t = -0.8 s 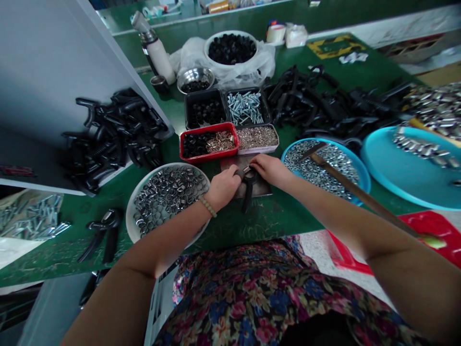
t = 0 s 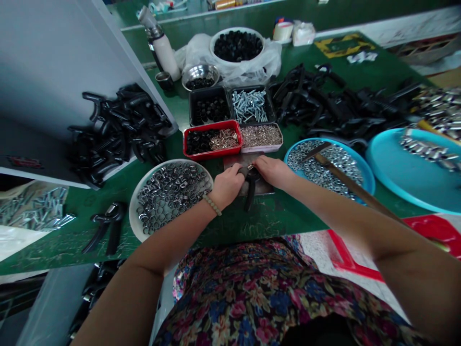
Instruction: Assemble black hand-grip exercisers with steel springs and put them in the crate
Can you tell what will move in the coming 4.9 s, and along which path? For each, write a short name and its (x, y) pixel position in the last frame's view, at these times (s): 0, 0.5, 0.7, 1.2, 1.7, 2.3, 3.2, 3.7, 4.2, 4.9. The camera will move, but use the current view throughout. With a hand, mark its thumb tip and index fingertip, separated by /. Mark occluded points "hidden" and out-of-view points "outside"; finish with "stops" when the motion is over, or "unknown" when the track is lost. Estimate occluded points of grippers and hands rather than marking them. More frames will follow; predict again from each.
wooden-handled hammer: (357, 189) (357, 189) (357, 189) (357, 189) (357, 189) (357, 189) (355, 186) (286, 182) (282, 182) (305, 187)
left hand: (244, 177)/(242, 176) (243, 174)/(240, 175) (239, 173)/(237, 174) (239, 182)/(241, 176) (239, 181)/(240, 176) (239, 180)/(239, 177) (243, 184)/(240, 184) (243, 185)/(241, 186) (243, 186)/(240, 184) (258, 135)/(256, 134)
right hand: (255, 166)/(255, 167) (257, 167)/(250, 164) (276, 174)/(268, 168) (270, 168)/(267, 165) (256, 165)/(256, 167) (265, 152)/(264, 159) (330, 175)/(334, 168) (278, 175)/(272, 162) (275, 175)/(270, 164) (298, 179)/(293, 170)

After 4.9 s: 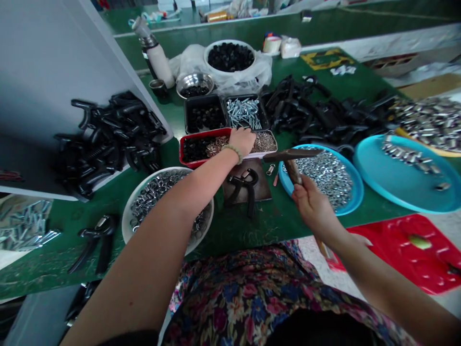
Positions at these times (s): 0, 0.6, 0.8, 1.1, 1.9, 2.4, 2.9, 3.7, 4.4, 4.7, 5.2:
black hand-grip exerciser with steel spring: (246, 185) (252, 187) (251, 188) (252, 186) (246, 187) (245, 186) (264, 190) (256, 190) (233, 191) (125, 205) (96, 236)
wooden-handled hammer: (303, 195) (301, 200) (300, 200) (297, 201) (290, 202) (336, 202) stops
left hand: (254, 143)/(252, 142) (250, 178)/(248, 177) (248, 182)/(246, 180) (246, 186)/(244, 185) (224, 193)/(221, 193) (209, 175)/(206, 174) (218, 175)/(217, 176) (234, 183)/(233, 177) (234, 211)/(237, 204) (124, 214)/(126, 210) (92, 247)/(89, 251)
right hand: (295, 187)/(290, 178) (294, 191)/(287, 182) (294, 191)/(287, 180) (289, 192)/(283, 182) (282, 199)/(276, 182) (258, 194)/(269, 191) (271, 189)/(273, 187) (268, 188)/(271, 206) (236, 208)/(230, 195) (229, 136)/(228, 136) (238, 128)/(243, 130)

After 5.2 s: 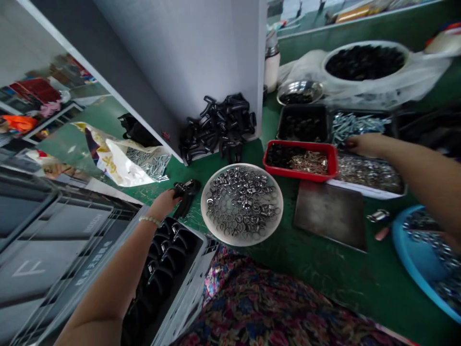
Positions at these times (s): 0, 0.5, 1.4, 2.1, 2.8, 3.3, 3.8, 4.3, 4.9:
silver bolt: hidden (362, 129) (351, 210) (322, 223) (323, 239) outside outside (395, 257) (381, 247)
small black adjustment knob: hidden hidden (337, 202) (315, 230) (447, 280) outside outside (415, 278) (383, 257)
left hand: (182, 198)/(179, 200) (259, 139)/(253, 138) (338, 198)/(339, 193) (318, 236)/(323, 227) (324, 230)/(317, 216) (460, 292)/outside (455, 262)/outside (388, 256)/(392, 251) (392, 250)/(423, 263)
right hand: (340, 148)/(345, 152) (354, 135)/(357, 130) (349, 213)/(352, 208) (335, 240)/(333, 236) (339, 266)/(319, 250) outside outside (422, 282)/(402, 266) (383, 257)/(375, 246)

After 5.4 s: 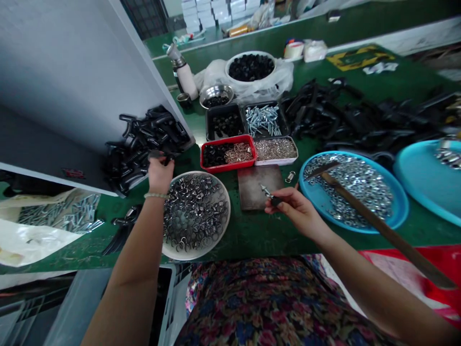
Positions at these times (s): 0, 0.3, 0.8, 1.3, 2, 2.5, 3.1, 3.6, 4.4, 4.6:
silver bolt: (267, 192) (263, 201) (274, 206) (273, 208) (268, 227) hidden hidden hidden hidden hidden
small black adjustment knob: (276, 201) (270, 210) (281, 217) (281, 217) (276, 235) (277, 224) (272, 219) (267, 217) hidden hidden
black T-shaped grip handle: (163, 160) (209, 189) (247, 209) (251, 211) (253, 219) (255, 217) (251, 212) (254, 211) (257, 190) (260, 190)
left hand: (173, 161)/(162, 155) (217, 171)/(215, 162) (262, 203)/(254, 188) (270, 206)/(258, 194) (267, 231)/(262, 213) (274, 230)/(260, 204) (267, 220)/(255, 196) (275, 229)/(260, 194) (258, 199)/(261, 188) (259, 200)/(258, 181)
right hand: (278, 203)/(274, 198) (278, 217)/(262, 210) (286, 223)/(272, 213) (284, 221)/(277, 213) (281, 238)/(270, 232) (280, 224)/(269, 217) (274, 221)/(266, 205) (266, 222)/(261, 201) (245, 150)/(243, 149) (266, 176)/(262, 177)

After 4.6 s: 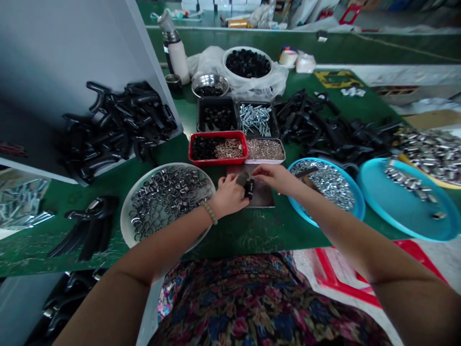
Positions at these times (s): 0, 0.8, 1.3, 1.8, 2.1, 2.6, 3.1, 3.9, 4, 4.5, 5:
wooden-handled hammer: hidden (341, 208) (297, 208) (349, 212) stops
small black adjustment knob: hidden hidden hidden (252, 173) (250, 182) (256, 193) (258, 195) hidden hidden hidden hidden
black T-shaped grip handle: (248, 188) (247, 188) (246, 190) (242, 181) (236, 186) (242, 190) (245, 197) (260, 194) (268, 194) (241, 180) (251, 214)
steel coil spring: (275, 178) (275, 178) (275, 178) (275, 179) (272, 177) (255, 184) (255, 184) (268, 186) (263, 183) (245, 172) (254, 182)
black curved grip handle with hooked top: hidden hidden hidden hidden hidden hidden hidden hidden hidden (351, 132) (280, 205)
left hand: (246, 198)/(247, 179) (247, 198)/(245, 179) (247, 198)/(245, 177) (235, 163)/(248, 170) (249, 183)/(235, 172) (255, 197)/(245, 179) (249, 183)/(246, 178) (275, 195)/(270, 184) (285, 196)/(278, 192) (251, 178)/(241, 180) (261, 188)/(254, 193)
right hand: (255, 174)/(251, 175) (312, 188)/(315, 181) (272, 186)/(266, 180) (282, 185)/(276, 175) (273, 179)/(271, 171) (261, 185)/(261, 183) (264, 184)/(264, 182) (282, 194)/(274, 194) (286, 182)/(273, 179) (351, 143)/(342, 145) (287, 173)/(277, 188)

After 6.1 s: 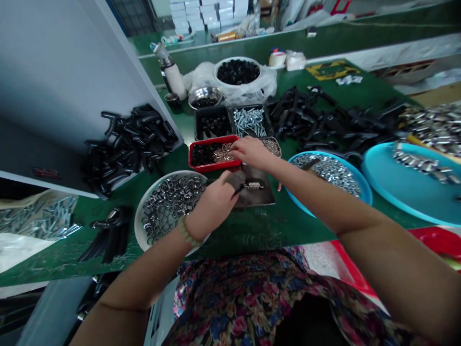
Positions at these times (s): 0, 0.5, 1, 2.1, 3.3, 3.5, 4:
wooden-handled hammer: (344, 199) (344, 199) (344, 199) (344, 199) (303, 203) (302, 209) (350, 207)
black T-shaped grip handle: (239, 188) (242, 197) (242, 197) (248, 196) stops
left hand: (240, 193)/(246, 185) (222, 150)/(222, 150) (225, 149)/(226, 152) (246, 186)/(242, 189) (241, 198)/(244, 187) (241, 198)/(243, 186) (241, 201)/(244, 191)
right hand: (230, 154)/(232, 156) (231, 146)/(232, 145) (266, 186)/(265, 187) (264, 178)/(265, 180) (281, 191)/(275, 179) (278, 192)/(273, 182) (316, 184)/(315, 170)

